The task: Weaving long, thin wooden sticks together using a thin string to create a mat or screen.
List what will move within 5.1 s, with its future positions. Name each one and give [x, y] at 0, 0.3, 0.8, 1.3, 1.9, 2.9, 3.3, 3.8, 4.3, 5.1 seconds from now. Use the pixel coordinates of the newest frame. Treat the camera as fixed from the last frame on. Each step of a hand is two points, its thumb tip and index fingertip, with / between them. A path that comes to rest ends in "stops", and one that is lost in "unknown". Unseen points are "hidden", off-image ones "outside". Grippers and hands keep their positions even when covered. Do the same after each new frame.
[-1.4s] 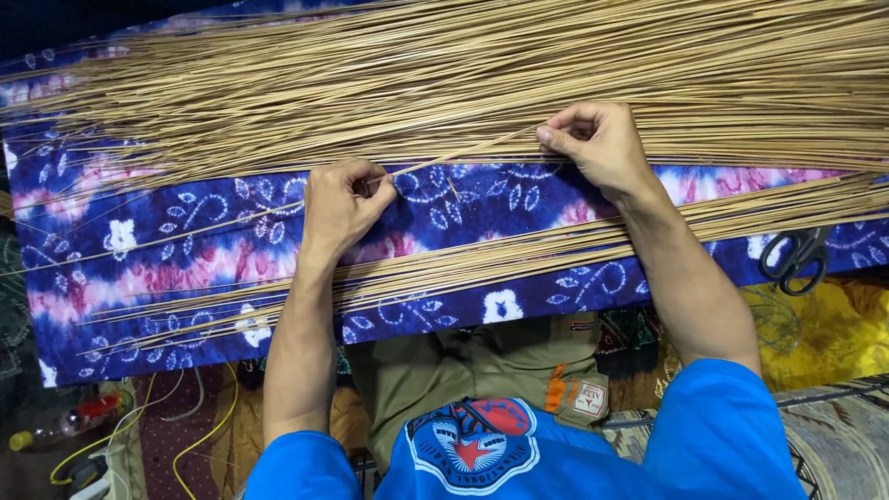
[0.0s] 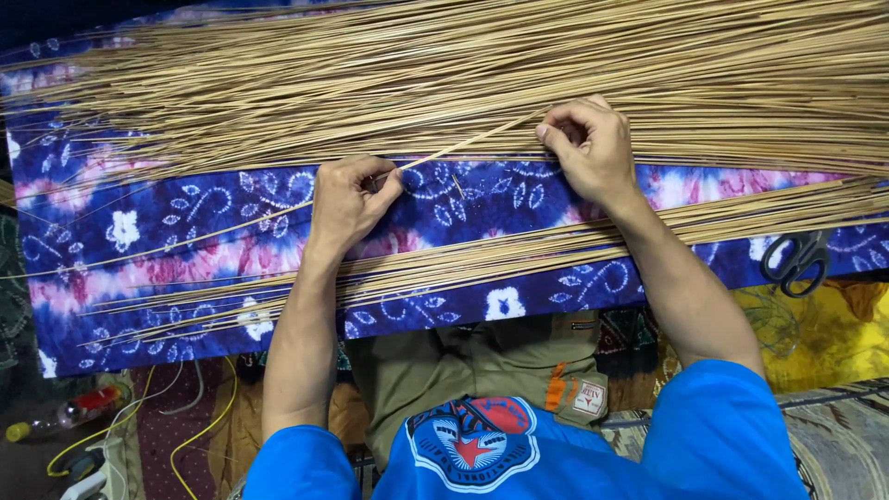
single long thin wooden stick: [197, 237] [201, 229] [212, 225] [213, 226] [215, 227] [239, 210] [271, 206] [299, 210] [310, 210] [322, 215]
left hand: [398, 172]/[398, 177] [401, 175]/[401, 178] [415, 177]/[410, 183] [416, 179]/[413, 182] [424, 184]/[415, 183] [418, 181]/[410, 183] [435, 190]/[430, 191] [449, 196]/[451, 194] [443, 194]/[445, 191] [450, 199]/[455, 197]
right hand: [541, 129]/[546, 129] [513, 173]/[510, 176] [500, 193]/[514, 190] [526, 144]/[531, 151] [539, 123]/[556, 130] [525, 159]/[547, 166] [499, 183]/[502, 181] [485, 194]/[488, 192] [493, 188]/[495, 189] [490, 193]/[496, 194]

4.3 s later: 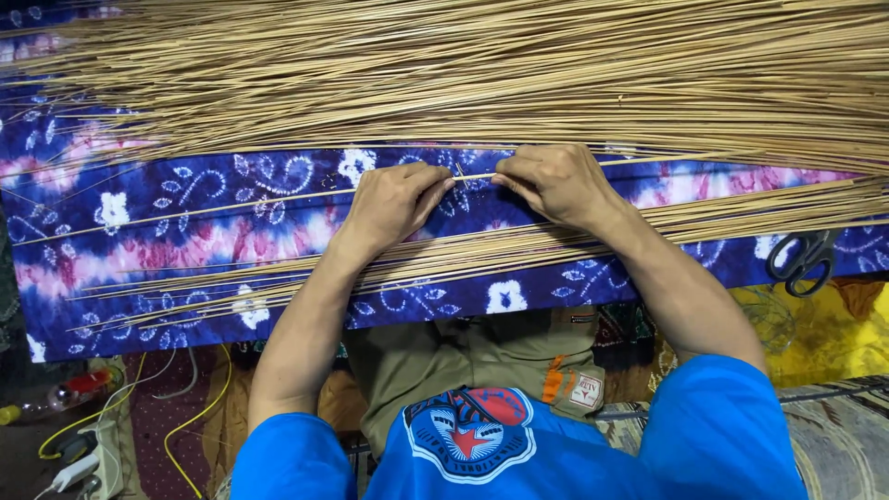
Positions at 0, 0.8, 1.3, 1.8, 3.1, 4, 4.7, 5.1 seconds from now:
single long thin wooden stick: [308, 196] [322, 201] [328, 192] [331, 195] [338, 201] [350, 201] [360, 202] [359, 204]
left hand: [447, 182]/[450, 179] [454, 188]/[460, 186] [442, 183]/[448, 184] [456, 184]/[446, 187] [469, 195]/[463, 191] [459, 192]/[460, 192] [468, 198]/[464, 195] [458, 205]/[463, 199]
right hand: [499, 178]/[501, 178] [496, 183]/[501, 183] [501, 178]/[509, 183] [494, 182]/[498, 184] [487, 187]/[488, 188] [495, 190]/[498, 194] [491, 195]/[493, 196] [492, 194]/[493, 200]

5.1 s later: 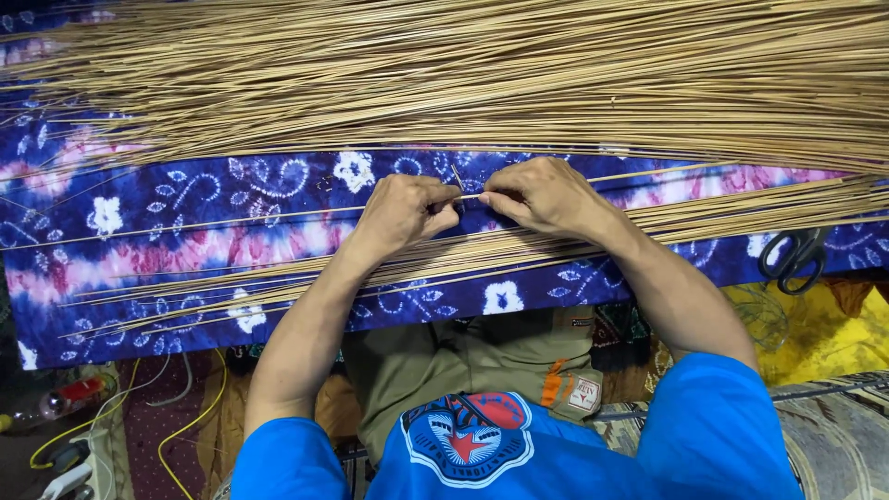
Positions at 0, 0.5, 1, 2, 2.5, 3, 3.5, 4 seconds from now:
single long thin wooden stick: [356, 208] [356, 209] [352, 211] [354, 205] [355, 204] [356, 207] [372, 193] [381, 191]
left hand: [455, 208]/[459, 202] [452, 205]/[459, 200] [455, 206]/[458, 201] [449, 200]/[448, 195] [448, 199]/[447, 198] [457, 202]/[433, 208] [428, 191]/[426, 195] [438, 190]/[439, 187]
right hand: [488, 197]/[490, 202] [487, 196]/[487, 201] [486, 195]/[486, 200] [492, 187]/[492, 191] [492, 186]/[491, 189] [490, 192]/[491, 194] [509, 179]/[512, 183] [517, 182]/[518, 191]

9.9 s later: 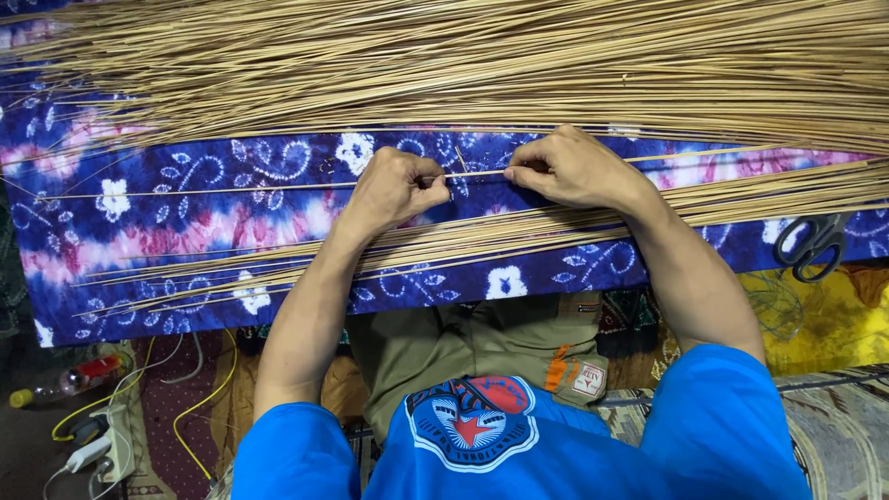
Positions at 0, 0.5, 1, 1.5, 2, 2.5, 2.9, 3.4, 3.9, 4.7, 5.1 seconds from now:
right hand: [512, 173]/[510, 181] [511, 174]/[510, 183] [512, 174]/[509, 183] [511, 176]/[507, 184] [512, 176]/[509, 184] [516, 179]/[516, 190] [516, 178]/[519, 190] stops

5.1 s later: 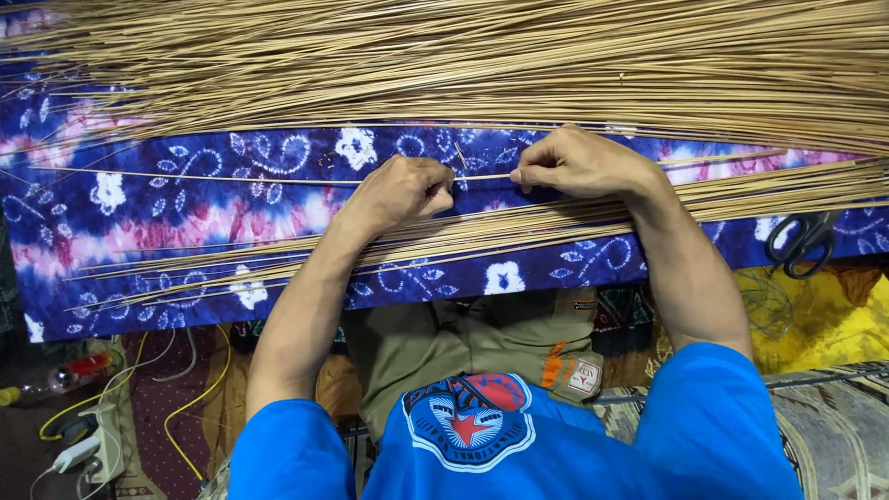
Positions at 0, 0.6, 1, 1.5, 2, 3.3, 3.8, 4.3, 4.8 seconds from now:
left hand: [456, 193]/[437, 196] [456, 191]/[439, 196] [451, 188]/[445, 194] [449, 190]/[450, 189] [438, 180]/[447, 180] [448, 180]/[451, 175] [447, 181]/[453, 178] [441, 181]/[455, 178] [439, 184]/[457, 176]

